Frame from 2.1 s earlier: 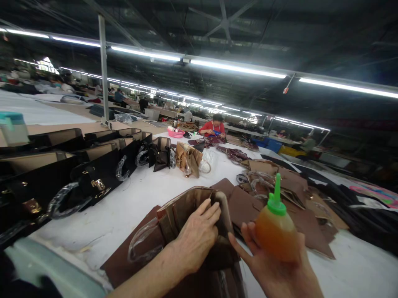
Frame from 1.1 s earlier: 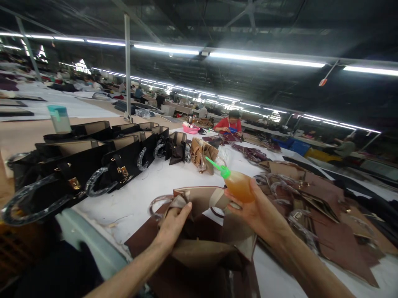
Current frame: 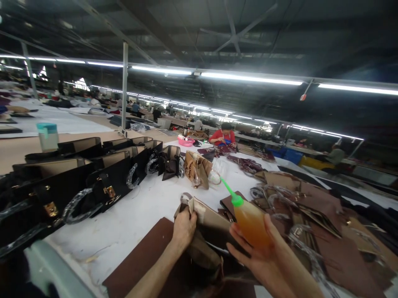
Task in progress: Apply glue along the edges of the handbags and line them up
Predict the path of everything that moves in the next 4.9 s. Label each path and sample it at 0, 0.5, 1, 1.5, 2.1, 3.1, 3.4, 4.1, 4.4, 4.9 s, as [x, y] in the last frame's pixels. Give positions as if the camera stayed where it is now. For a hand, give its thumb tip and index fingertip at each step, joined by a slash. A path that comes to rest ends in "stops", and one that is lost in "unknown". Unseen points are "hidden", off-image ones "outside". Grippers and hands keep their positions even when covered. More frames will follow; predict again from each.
amber glue bottle with green nozzle: [252, 223] [274, 230] [257, 257] [238, 266] [233, 269] [243, 266] [245, 245] [238, 242] [231, 242] [226, 256]
brown handbag with tan lining: [208, 252] [208, 260] [124, 292] outside outside [125, 281] [137, 269] [137, 268] [138, 265] [138, 263]
left hand: [194, 211]/[195, 213] [201, 195]/[201, 201] [166, 228]/[165, 231] [156, 253]/[155, 257] [152, 260]/[154, 259] [161, 224]/[162, 222] [167, 213]/[168, 213] stops
right hand: [263, 216]/[243, 216] [294, 220]/[260, 217] [264, 257]/[255, 242] [238, 277]/[246, 243] [236, 276]/[241, 244] [244, 279]/[249, 244] [248, 253]/[254, 227] [239, 249]/[245, 225] [233, 252]/[238, 227] [228, 267]/[234, 236]

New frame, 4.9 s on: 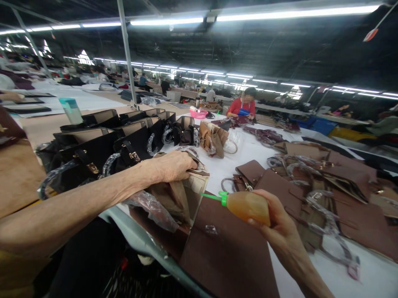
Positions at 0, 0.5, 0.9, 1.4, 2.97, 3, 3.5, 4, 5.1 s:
amber glue bottle with green nozzle: [246, 207] [238, 221] [234, 232] [228, 243] [227, 250] [226, 250] [249, 242] [246, 240] [235, 248]
brown handbag with tan lining: [168, 207] [167, 208] [163, 214] [155, 240] [137, 272] [137, 272] [154, 214] [169, 223] [170, 227]
left hand: [187, 174]/[189, 174] [183, 177]/[185, 177] [181, 184]/[184, 184] [171, 204]/[176, 198] [139, 251]/[161, 234] [137, 254]/[161, 234] [164, 178]/[176, 172] [170, 213]/[187, 202] [171, 214]/[187, 206]
right hand: [248, 215]/[255, 193] [240, 232]/[244, 208] [235, 240]/[238, 218] [231, 253]/[234, 227] [227, 262]/[234, 237] [227, 262]/[234, 237] [258, 243]/[250, 230] [248, 239]/[251, 228] [238, 251]/[242, 233]

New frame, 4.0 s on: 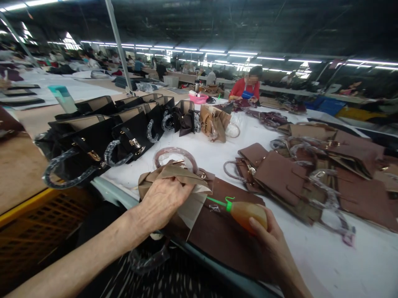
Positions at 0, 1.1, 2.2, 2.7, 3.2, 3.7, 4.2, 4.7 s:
amber glue bottle with green nozzle: [248, 216] [238, 223] [237, 233] [235, 237] [237, 239] [240, 245] [239, 243] [234, 249]
right hand: [251, 215]/[253, 205] [241, 225]/[244, 210] [240, 231]/[242, 218] [238, 243]/[242, 222] [240, 243]/[243, 225] [243, 245]/[243, 230] [242, 239]/[240, 230] [237, 246]/[237, 232]

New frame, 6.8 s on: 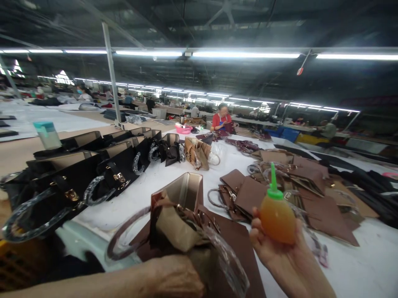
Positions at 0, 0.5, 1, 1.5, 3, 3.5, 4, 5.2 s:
amber glue bottle with green nozzle: [277, 216] [217, 175] [209, 176] [223, 181] [226, 184] [228, 184] [256, 200] [241, 225]
brown handbag with tan lining: hidden [172, 236] [164, 239] [173, 241] [197, 209] [199, 209] hidden hidden
right hand: [292, 214]/[266, 206] [232, 170]/[213, 172] [223, 172]/[203, 174] [239, 173]/[214, 172] [243, 183]/[222, 181] [245, 187]/[225, 181] [269, 199]/[252, 197] [239, 234]/[247, 209]

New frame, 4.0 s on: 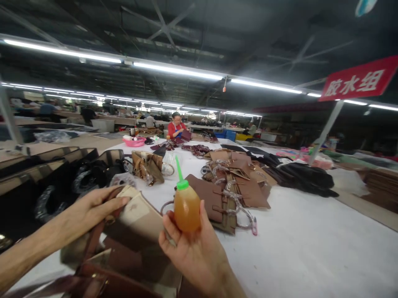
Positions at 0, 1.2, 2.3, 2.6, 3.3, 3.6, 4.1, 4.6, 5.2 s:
amber glue bottle with green nozzle: [187, 208] [173, 242] [171, 250] [170, 245] [169, 247] [168, 246] [168, 253] [167, 280] outside
right hand: [200, 201]/[180, 208] [170, 254]/[181, 220] [169, 262]/[178, 229] [168, 257]/[177, 227] [168, 255]/[176, 228] [167, 257]/[175, 228] [165, 263]/[174, 233] [167, 293]/[172, 256] outside/[166, 290]

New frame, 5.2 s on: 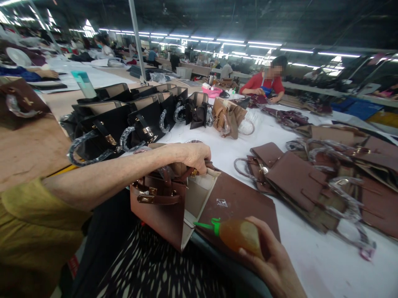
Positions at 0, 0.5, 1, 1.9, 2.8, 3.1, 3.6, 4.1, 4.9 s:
amber glue bottle with green nozzle: [239, 237] [253, 222] [250, 198] [246, 198] [244, 202] [243, 199] [243, 203] [244, 215] [244, 234]
brown handbag with tan lining: [173, 199] [181, 164] [182, 180] [177, 189] [176, 192] stops
left hand: [204, 175]/[201, 171] [212, 154]/[212, 152] [212, 172]/[211, 166] [207, 185]/[207, 179] [206, 189]/[205, 186] [206, 188]/[204, 185] [206, 188]/[204, 187] [205, 191]/[204, 186] [205, 192]/[203, 188]
right hand: [240, 245]/[244, 222] [258, 224]/[257, 209] [253, 199]/[257, 190] [247, 196]/[249, 190] [246, 202]/[247, 195] [244, 201]/[249, 190] [247, 202]/[247, 195] [248, 214]/[246, 204] [250, 230]/[245, 224]

